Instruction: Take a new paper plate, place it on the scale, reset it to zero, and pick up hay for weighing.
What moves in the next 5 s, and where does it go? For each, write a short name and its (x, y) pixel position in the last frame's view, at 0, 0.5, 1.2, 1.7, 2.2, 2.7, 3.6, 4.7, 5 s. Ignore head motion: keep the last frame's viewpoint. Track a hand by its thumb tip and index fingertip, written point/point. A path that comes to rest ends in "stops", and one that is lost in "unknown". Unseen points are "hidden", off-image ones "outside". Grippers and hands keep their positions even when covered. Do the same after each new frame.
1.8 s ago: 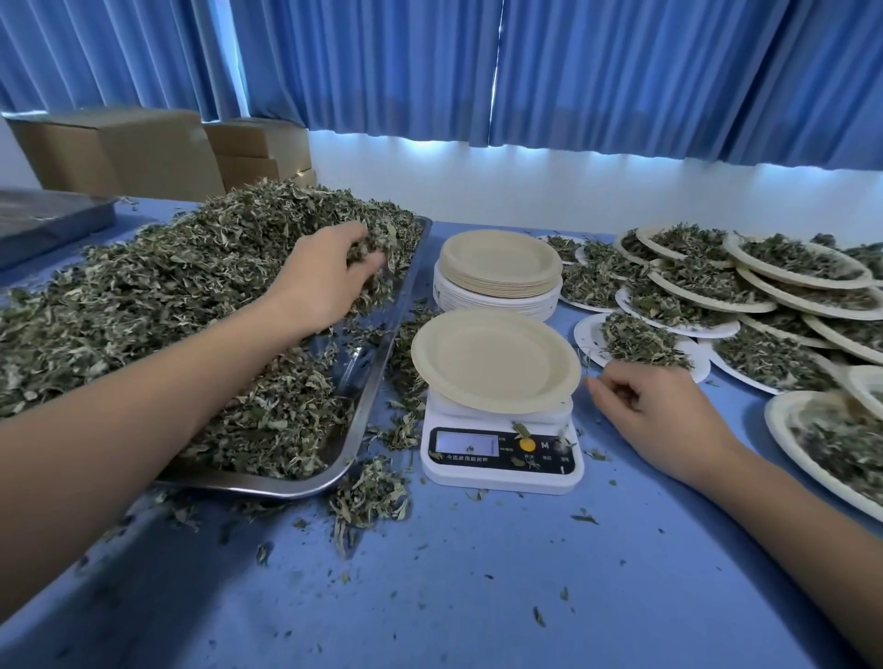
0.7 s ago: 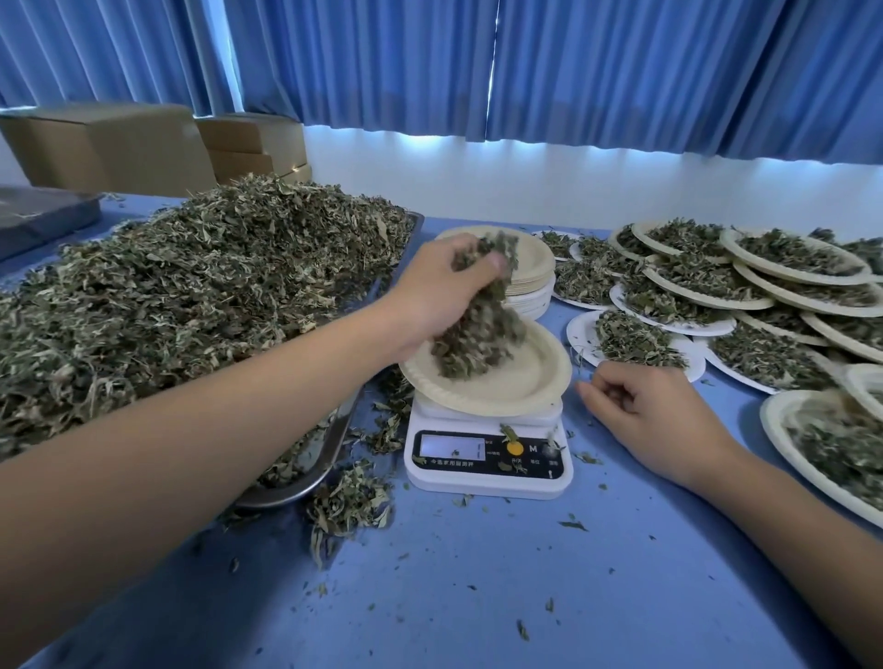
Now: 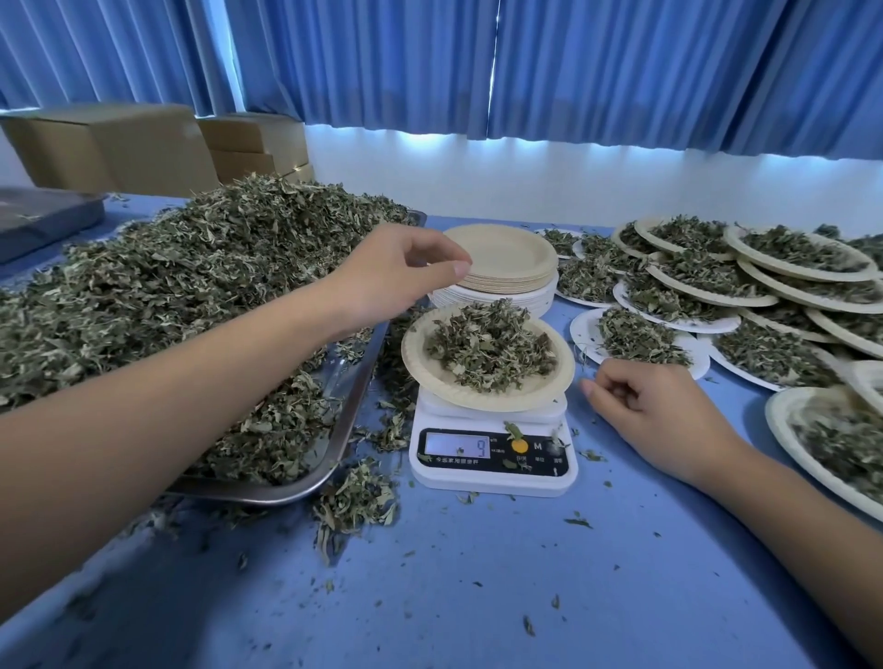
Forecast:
left hand: (465, 267)/(470, 264) (507, 306)/(509, 285) (423, 246)/(433, 227) (407, 277)/(404, 272) (432, 275)/(433, 283) (472, 306)/(472, 302) (468, 323)/(468, 305) (369, 293)/(371, 292) (456, 300)/(459, 292)

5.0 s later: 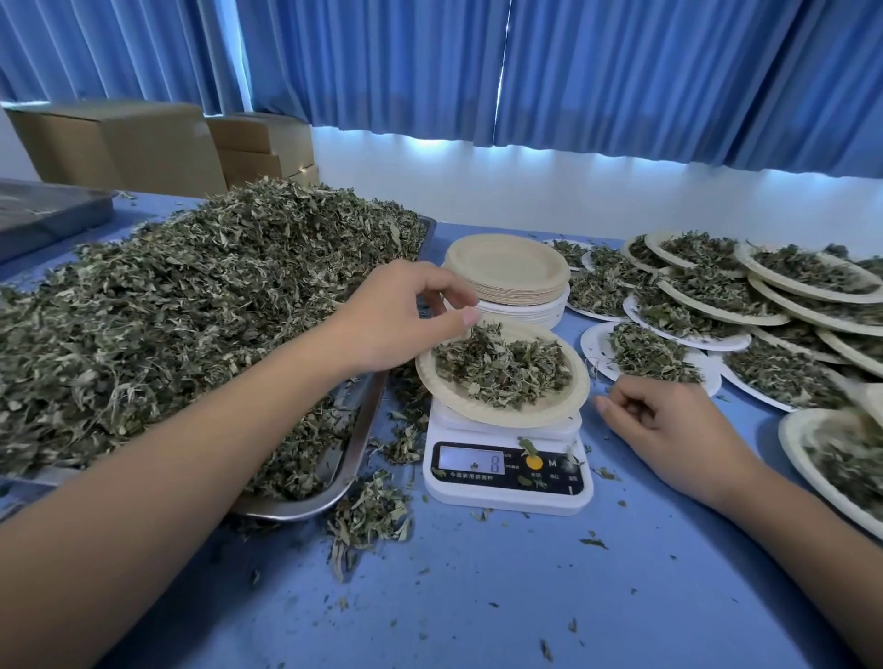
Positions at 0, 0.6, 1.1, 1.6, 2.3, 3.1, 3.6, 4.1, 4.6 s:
beige paper plate: (504, 372) (504, 372) (504, 372) (504, 372) (504, 372) (504, 372) (504, 372) (535, 372) (732, 356)
handful of dried hay: (504, 366) (504, 366) (504, 366) (504, 366) (504, 366) (504, 366) (504, 366) (547, 371) (774, 358)
left hand: (472, 313)/(475, 304) (463, 360)/(477, 344) (446, 293)/(444, 277) (394, 300)/(396, 308) (522, 376)/(527, 352) (495, 329)/(498, 312) (494, 307)/(493, 303) (473, 332)/(473, 325) (648, 326)/(652, 311)
right hand: (599, 403)/(639, 431) (597, 403)/(634, 432) (600, 403)/(636, 432) (599, 401)/(636, 431) (600, 404)/(632, 433) (600, 404)/(632, 433) (601, 402)/(629, 431) (605, 372)/(611, 355) (804, 378)/(820, 361)

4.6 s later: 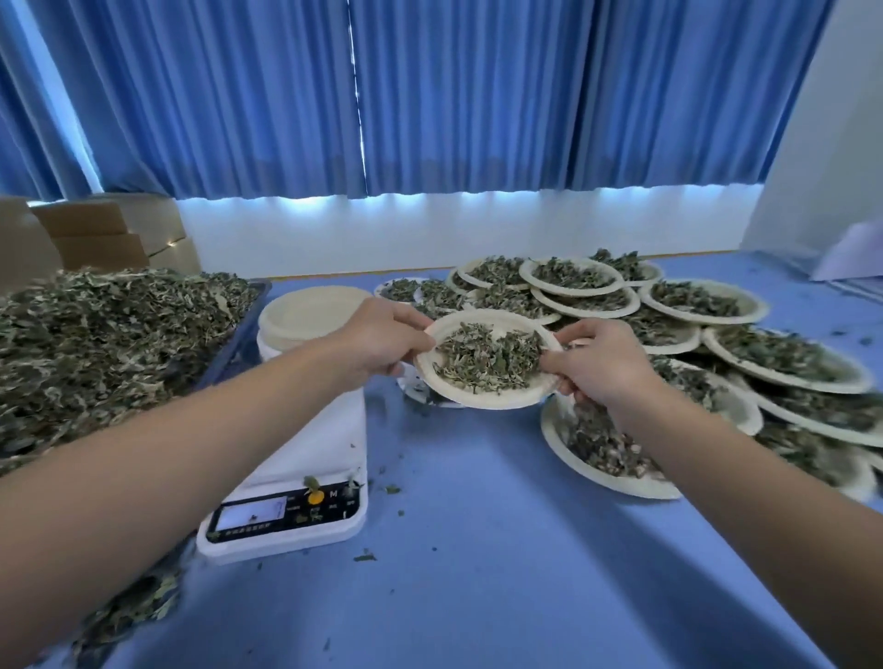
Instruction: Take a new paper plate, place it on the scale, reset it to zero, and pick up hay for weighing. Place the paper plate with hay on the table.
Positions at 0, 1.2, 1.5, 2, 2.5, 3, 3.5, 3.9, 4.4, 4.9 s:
beige paper plate: (488, 359) (517, 404) (530, 384) (541, 364) (550, 364) stops
beige paper plate: (317, 310) (317, 310) (317, 310) (317, 310) (317, 310) (317, 310) (312, 311) (312, 311) (307, 304) (289, 331)
handful of dried hay: (487, 357) (514, 398) (518, 379) (503, 362) (539, 360) stops
left hand: (427, 347)/(430, 333) (452, 388)/(450, 386) (468, 371)/(460, 371) (487, 375)/(483, 370) (393, 349)/(408, 358) (298, 318)/(302, 301) (296, 334)/(307, 334) (296, 335)/(308, 331) (290, 318)/(302, 315) (265, 374)/(284, 364)
right hand: (543, 364)/(552, 348) (550, 362)/(549, 357) (543, 332)/(532, 344) (510, 355)/(506, 362) (412, 337)/(415, 347) (304, 318)/(321, 326) (308, 329)/(313, 339) (310, 334)/(311, 341) (307, 311)/(314, 320) (298, 364)/(305, 362)

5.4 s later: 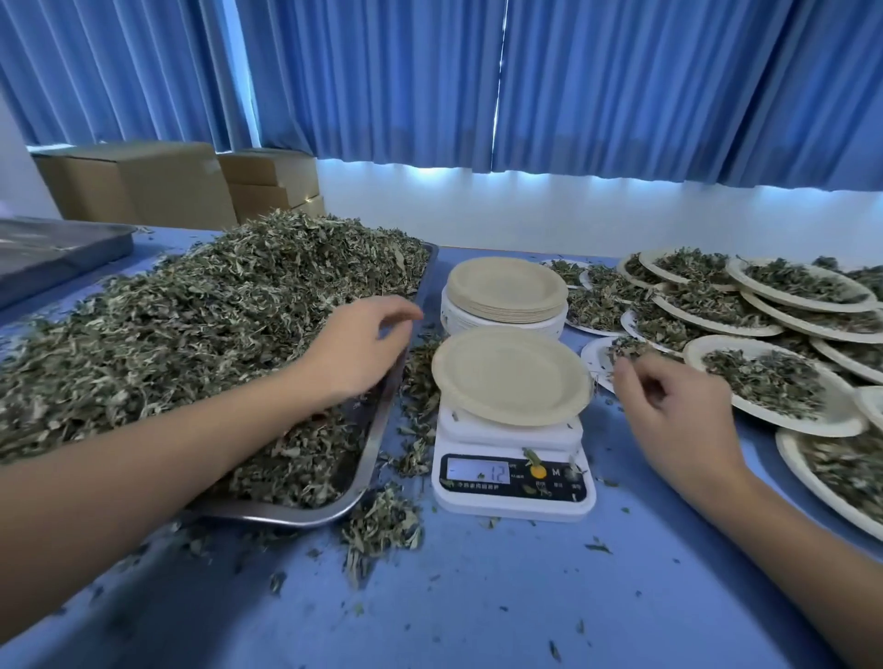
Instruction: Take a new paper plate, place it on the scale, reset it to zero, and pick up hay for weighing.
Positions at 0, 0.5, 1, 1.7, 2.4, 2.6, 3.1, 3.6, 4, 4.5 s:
handful of dried hay: hidden hidden (368, 368) (329, 300) (315, 230) (321, 227) (496, 306) (511, 377) (499, 367) (499, 367)
left hand: (408, 320)/(424, 313) (384, 343)/(367, 367) (369, 364)/(348, 363) (314, 233)/(320, 274) (284, 183)/(299, 223) (285, 184)/(296, 222) (468, 233)/(492, 267) (554, 343)/(515, 357) (440, 285)/(445, 300) (368, 374)/(368, 390)
right hand: (622, 363)/(642, 404) (602, 393)/(641, 431) (599, 399)/(638, 434) (597, 401)/(635, 434) stops

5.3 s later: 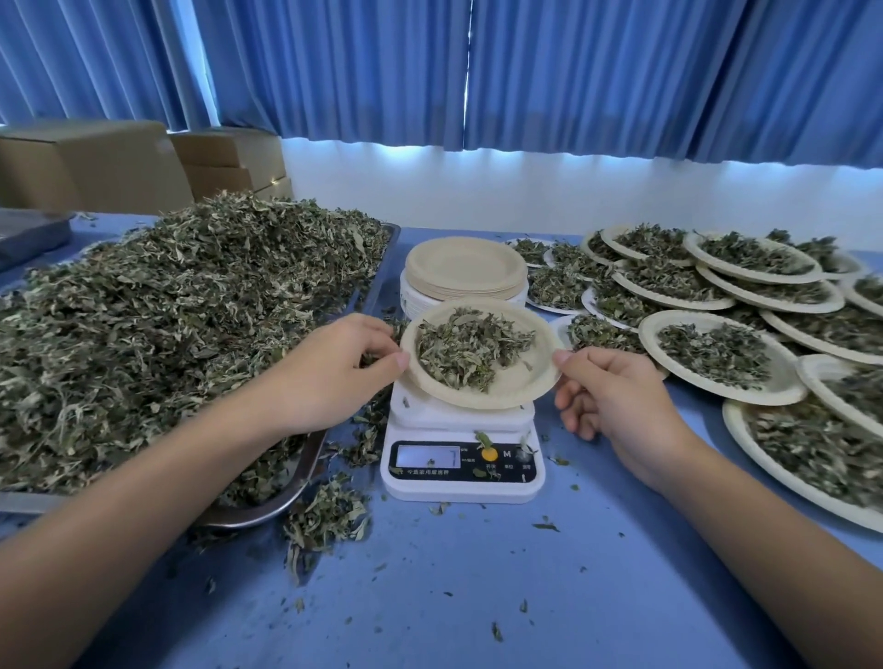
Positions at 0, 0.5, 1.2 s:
beige paper plate: (481, 353) (595, 281) (775, 321)
handful of dried hay: (470, 346) (581, 272) (753, 309)
left hand: (405, 352)/(407, 367) (525, 274)/(529, 272) (672, 310)/(676, 314)
right hand: (555, 354)/(564, 389) (660, 306)/(664, 330) (716, 315)/(660, 353)

